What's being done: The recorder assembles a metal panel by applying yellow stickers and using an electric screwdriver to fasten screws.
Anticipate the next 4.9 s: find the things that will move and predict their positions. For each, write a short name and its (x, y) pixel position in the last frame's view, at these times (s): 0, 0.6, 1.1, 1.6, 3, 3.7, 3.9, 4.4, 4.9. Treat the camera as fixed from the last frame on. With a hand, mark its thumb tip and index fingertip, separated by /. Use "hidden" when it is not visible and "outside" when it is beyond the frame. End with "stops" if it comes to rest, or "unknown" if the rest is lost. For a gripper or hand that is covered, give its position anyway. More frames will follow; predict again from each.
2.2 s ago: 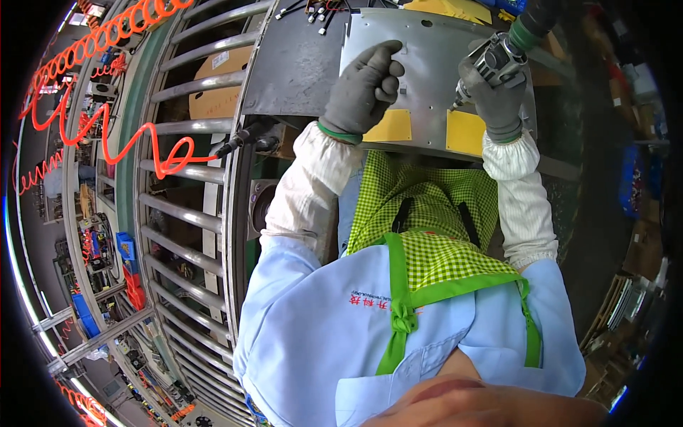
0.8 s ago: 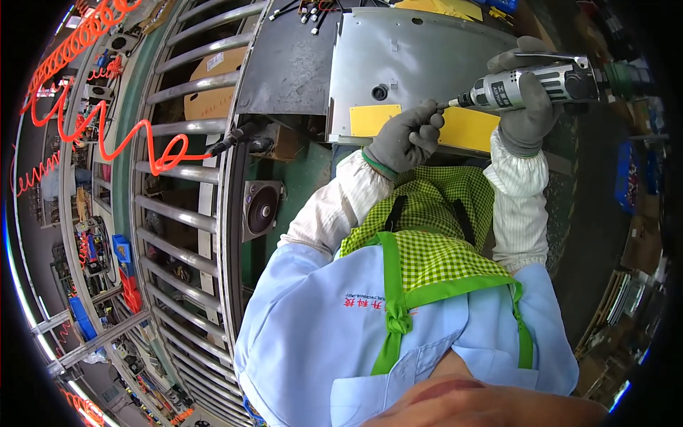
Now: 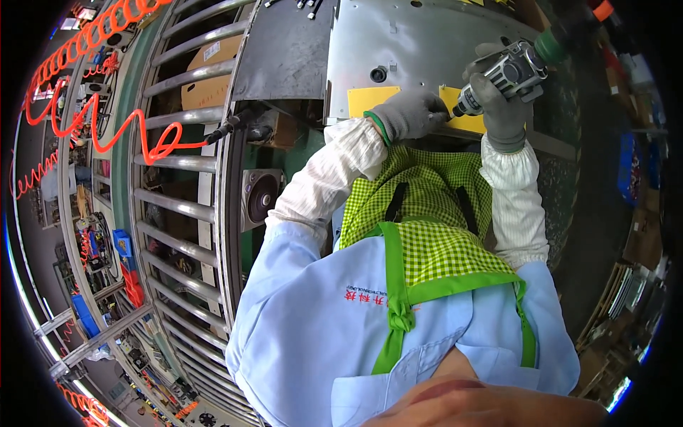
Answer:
silver power screwdriver with green and black end: (512, 73) (501, 81) (545, 47) (572, 66) (592, 152) (585, 134) (587, 136) (579, 63) outside
left hand: (446, 119)/(442, 116) (413, 83)/(423, 75) (434, 80)/(444, 85) (471, 94)/(477, 96) (512, 149)/(509, 135) (509, 151)/(503, 140) (505, 146)/(505, 139) (438, 56)/(440, 41) (392, 70)/(404, 67)
right hand: (475, 78)/(483, 50) (458, 89)/(468, 61) (515, 46)/(520, 15) (560, 59)/(555, 26) (571, 135)/(579, 119) (556, 118)/(572, 110) (557, 119)/(576, 109) (552, 57)/(562, 32) outside

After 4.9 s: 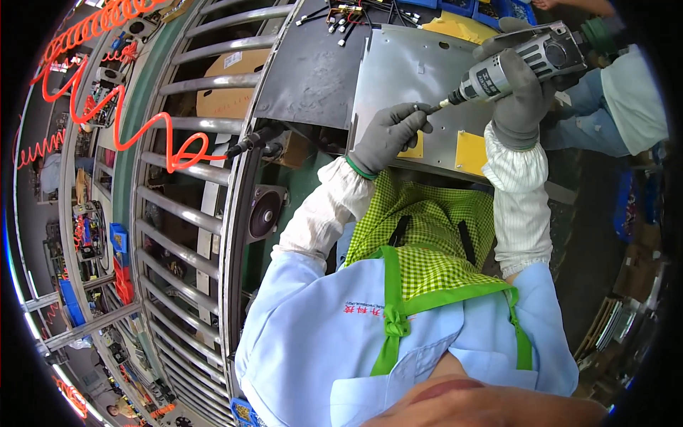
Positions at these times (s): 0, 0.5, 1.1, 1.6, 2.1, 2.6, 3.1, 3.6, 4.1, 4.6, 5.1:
silver power screwdriver with green and black end: (530, 62) (509, 66) (484, 72) (482, 93) (496, 91) (448, 74) (468, 89) (478, 86) (480, 79) (485, 83) (480, 84)
left hand: (419, 113)/(428, 111) (426, 131)/(426, 125) (416, 146)/(424, 124) (407, 148)/(407, 121) (409, 149)/(415, 118) (373, 148)/(371, 124) (369, 151)/(369, 127) (372, 145)/(371, 126) (373, 140)/(375, 123) stops
right hand: (507, 55)/(505, 23) (494, 62)/(483, 31) (447, 82)/(458, 57) (445, 98)/(456, 71) (459, 95)/(471, 72) (419, 91)/(429, 75) (432, 102)/(443, 75) (441, 95)/(450, 70) (448, 84)/(456, 71) (449, 88)/(457, 68) (443, 92)/(452, 67)

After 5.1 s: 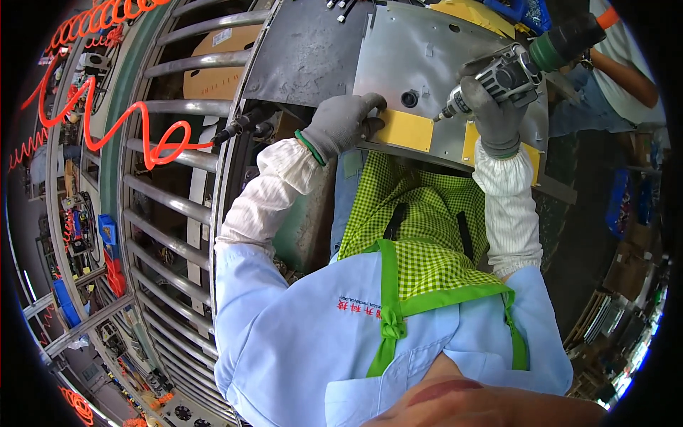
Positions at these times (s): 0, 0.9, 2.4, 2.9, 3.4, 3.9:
silver power screwdriver with green and black end: (504, 77) (489, 70) (486, 75) (480, 63) (496, 27) (495, 16)
left hand: (376, 122)/(379, 107) (382, 136)/(381, 102) (383, 134)/(381, 102) (383, 135)/(381, 102) (335, 85)/(344, 69) (353, 75)/(365, 82)
right hand: (461, 81)/(474, 54) (446, 78)/(458, 57) (443, 79)/(454, 64) (445, 70)/(454, 58) (482, 44)/(459, 15) (469, 14)/outside

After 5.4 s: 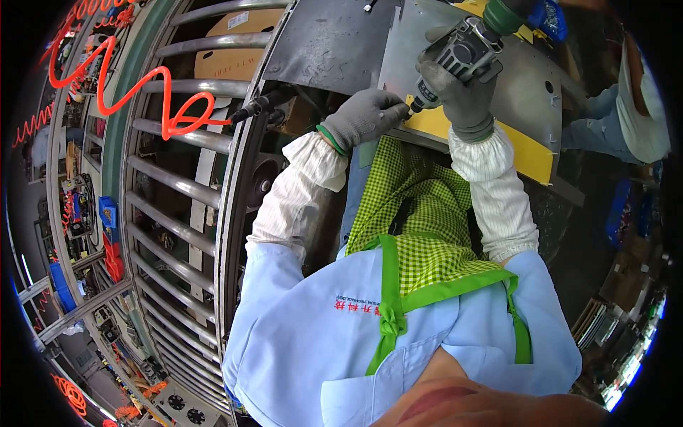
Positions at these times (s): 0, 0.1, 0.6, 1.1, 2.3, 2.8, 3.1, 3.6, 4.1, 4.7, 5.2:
silver power screwdriver with green and black end: (467, 51) (468, 56) (470, 100) (449, 85) (532, 45) (529, 60) (478, 32) (468, 52) (435, 29) (502, 100) (552, 137)
left hand: (405, 110)/(402, 113) (407, 111)/(403, 114) (375, 101)/(367, 105) (388, 105)/(381, 107) (380, 76)/(398, 78) (411, 80)/(421, 104) (413, 77)/(412, 88) (410, 87)/(406, 93) (391, 87)/(379, 77) (442, 22)/(437, 10) (544, 19)/(543, 19)
right hand: (422, 68)/(431, 40) (423, 72)/(434, 42) (415, 106)/(428, 65) (420, 109)/(418, 68) (520, 37)/outside (513, 54)/(508, 13) (440, 41)/(447, 15) (453, 63)/(433, 33) (396, 50)/(410, 27) (494, 121)/(500, 99) (555, 153)/(565, 130)

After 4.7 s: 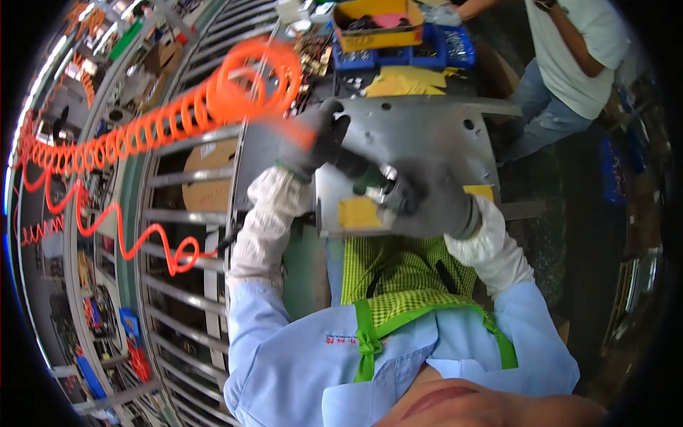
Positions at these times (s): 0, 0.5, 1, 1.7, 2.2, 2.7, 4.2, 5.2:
silver power screwdriver with green and black end: (386, 187) (445, 201) (441, 193) (475, 109) (469, 151) (456, 152) (406, 167) (321, 91)
left hand: (345, 124)/(339, 113) (450, 50)/(450, 50) (453, 47)/(453, 44) (365, 131)/(377, 125) (355, 188)/(372, 182) (373, 201)/(383, 204) (368, 230)/(363, 228) (336, 204)/(326, 203)
right hand: (384, 208)/(385, 187) (473, 193)/(475, 166) (478, 181)/(476, 150) (446, 142)/(449, 110) (447, 156)/(447, 104) (450, 156)/(425, 125) (379, 192)/(375, 179) (336, 92)/(325, 84)

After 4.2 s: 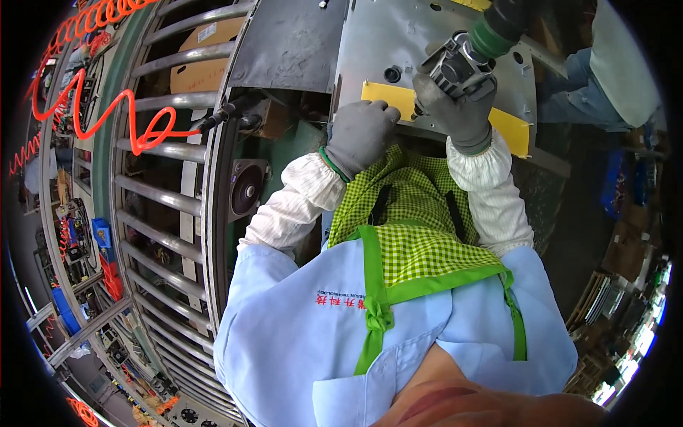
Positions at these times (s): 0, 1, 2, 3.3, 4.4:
silver power screwdriver with green and black end: (457, 66) outside outside stops
metal panel with two yellow stickers: (435, 66) (435, 66) (463, 60) (519, 208) (516, 139)
left hand: (391, 127)/(385, 123) (357, 90)/(343, 89) (367, 20)/(377, 20) (483, 81)/(488, 55) (491, 84)/(494, 59)
right hand: (430, 76)/(426, 62) outside (545, 173)/(555, 165) (533, 197)/(535, 197) (532, 102)/(533, 103)

